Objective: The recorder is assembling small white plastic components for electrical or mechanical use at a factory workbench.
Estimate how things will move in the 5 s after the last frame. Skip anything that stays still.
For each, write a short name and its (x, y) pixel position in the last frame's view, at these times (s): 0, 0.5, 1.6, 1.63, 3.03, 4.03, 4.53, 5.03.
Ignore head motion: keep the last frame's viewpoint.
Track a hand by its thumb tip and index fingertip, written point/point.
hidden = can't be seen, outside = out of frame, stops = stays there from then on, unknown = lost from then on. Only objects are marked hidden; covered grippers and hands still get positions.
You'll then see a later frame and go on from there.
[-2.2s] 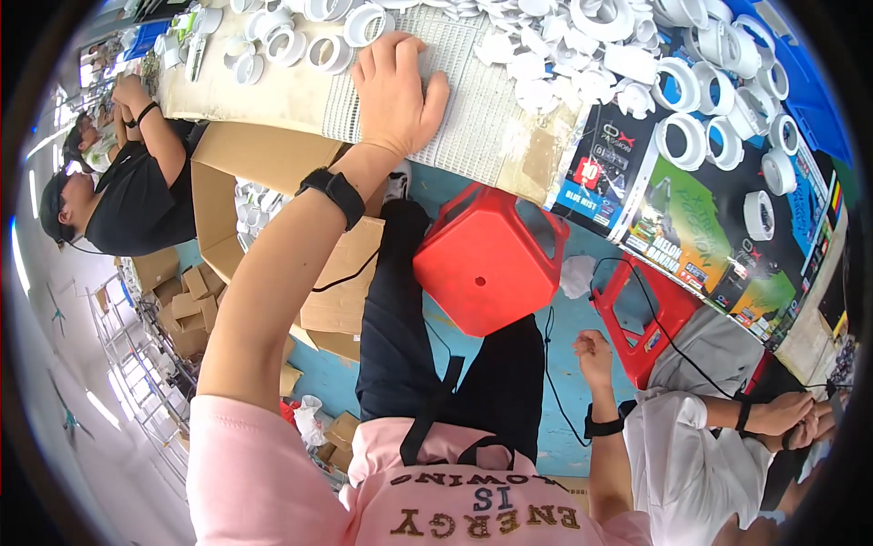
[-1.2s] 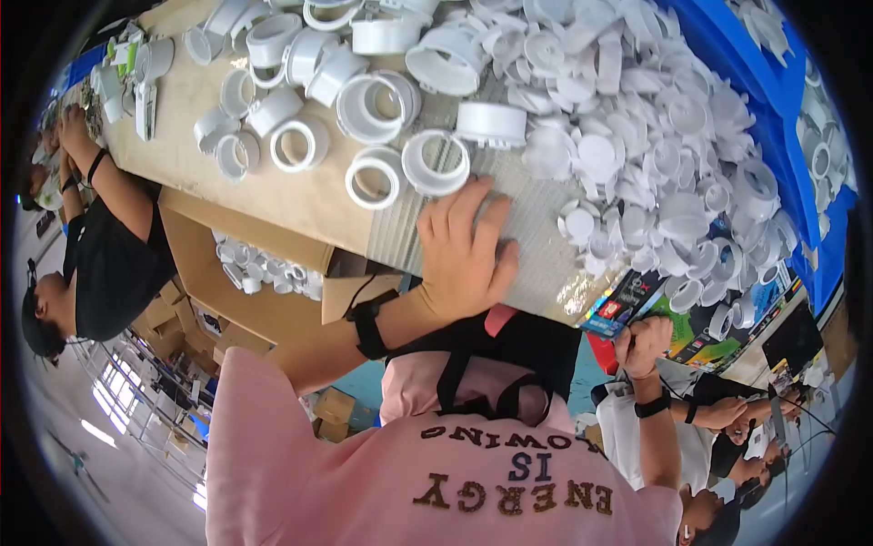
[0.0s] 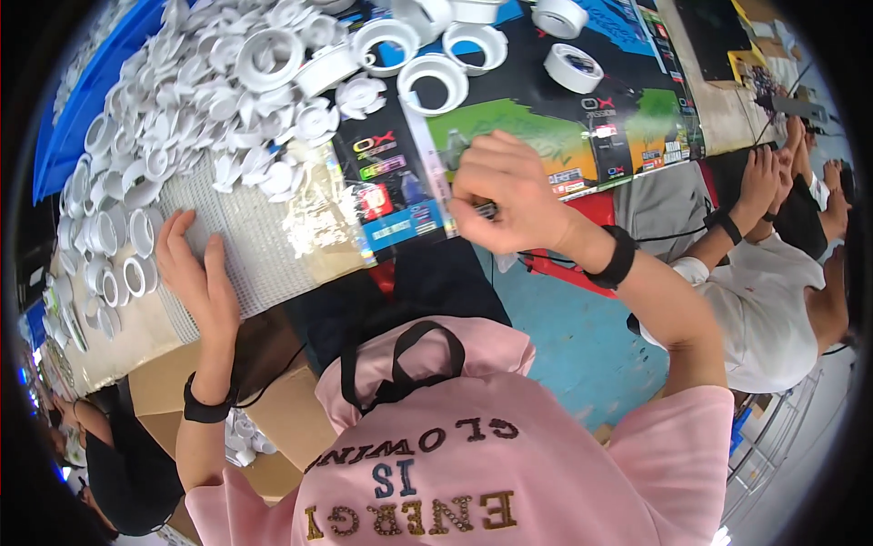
white round housing with wire: (573, 68) (573, 68) (568, 74) (570, 75) (297, 314) (321, 318) (368, 271) (346, 283)
left hand: (210, 240)/(188, 215) (204, 236)/(184, 213) (261, 173)/(237, 142) (261, 173)/(238, 144) (261, 299)/(305, 215) (302, 287)/(321, 288) (316, 239)/(349, 226) (308, 256)/(330, 243)
right hand: (463, 205)/(480, 201) (462, 181)/(482, 187) (553, 78)/(590, 66) (554, 83)/(589, 67) (327, 348)/(292, 265) (459, 112)/(457, 92) (377, 309)/(355, 221) (357, 305)/(329, 244)

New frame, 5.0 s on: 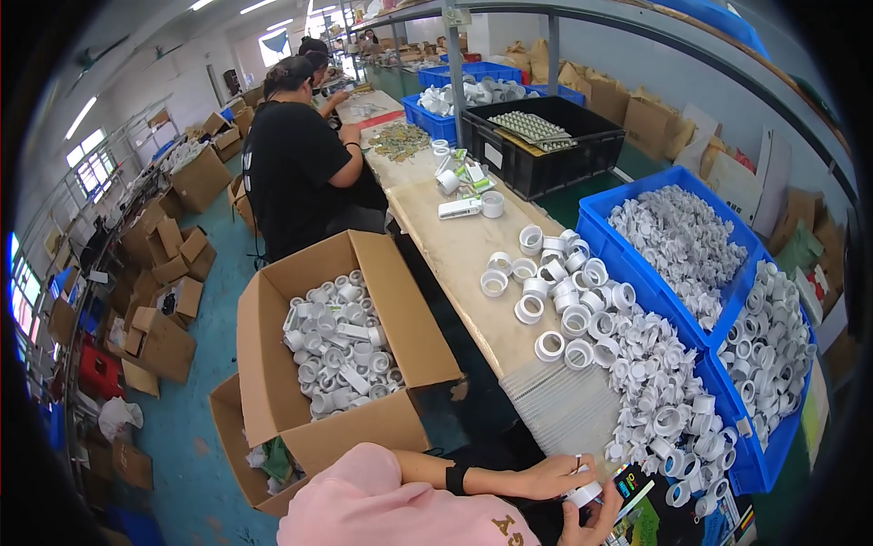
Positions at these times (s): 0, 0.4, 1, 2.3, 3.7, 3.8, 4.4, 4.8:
white round housing with wire: (584, 494) (585, 489) (580, 487) (592, 476) (588, 487) (589, 488) (582, 452) (595, 451)
left hand: (594, 474)/(588, 478) (598, 470)/(591, 474) (588, 471)/(583, 474) (578, 450)/(578, 467) (569, 465)/(571, 475) (570, 466)/(572, 476) (554, 429)/(575, 450) (565, 434)/(588, 458)
right hand: (572, 502)/(605, 483) (570, 504)/(604, 485) (561, 501)/(586, 484) (553, 494)/(574, 481) (541, 510)/(589, 484) (542, 511)/(591, 484) (539, 477)/(585, 453) (560, 475)/(600, 453)

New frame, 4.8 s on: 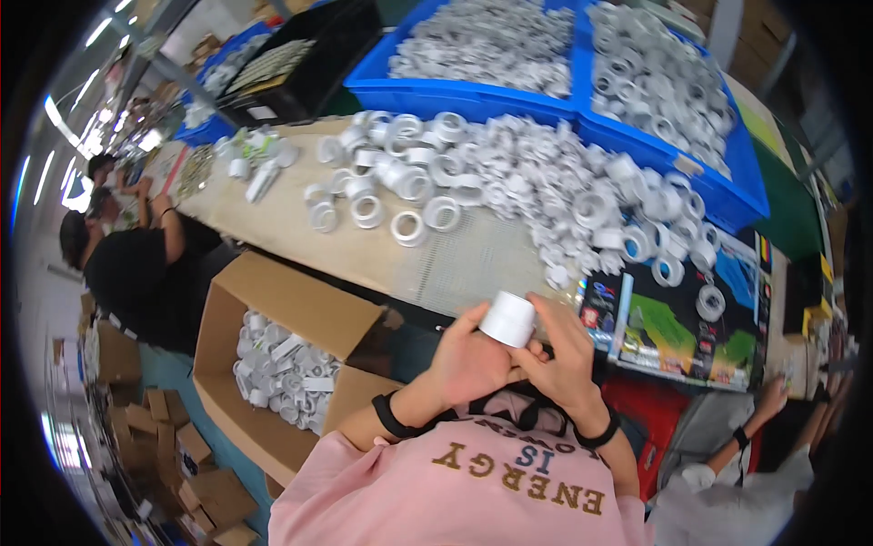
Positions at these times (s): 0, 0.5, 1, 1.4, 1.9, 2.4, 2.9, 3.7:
white round housing with wire: (507, 319) (302, 232) (281, 187) stops
white plastic ring: (322, 217) (322, 217) (322, 217) (320, 185) (333, 192) stops
left hand: (489, 304)/(534, 311) (326, 235)/(294, 219) (296, 195)/(271, 199) (326, 184)/(314, 176) (340, 185)/(327, 171) (333, 189)/(333, 186) (331, 189)/(333, 186) (298, 206)/(287, 199)
right hand: (518, 346)/(537, 301) (615, 326)/(618, 313) (610, 319)/(612, 312) (611, 321)/(613, 315) (611, 320)/(613, 314) (611, 320)/(611, 314) (611, 320)/(610, 314) (605, 323)/(604, 318)

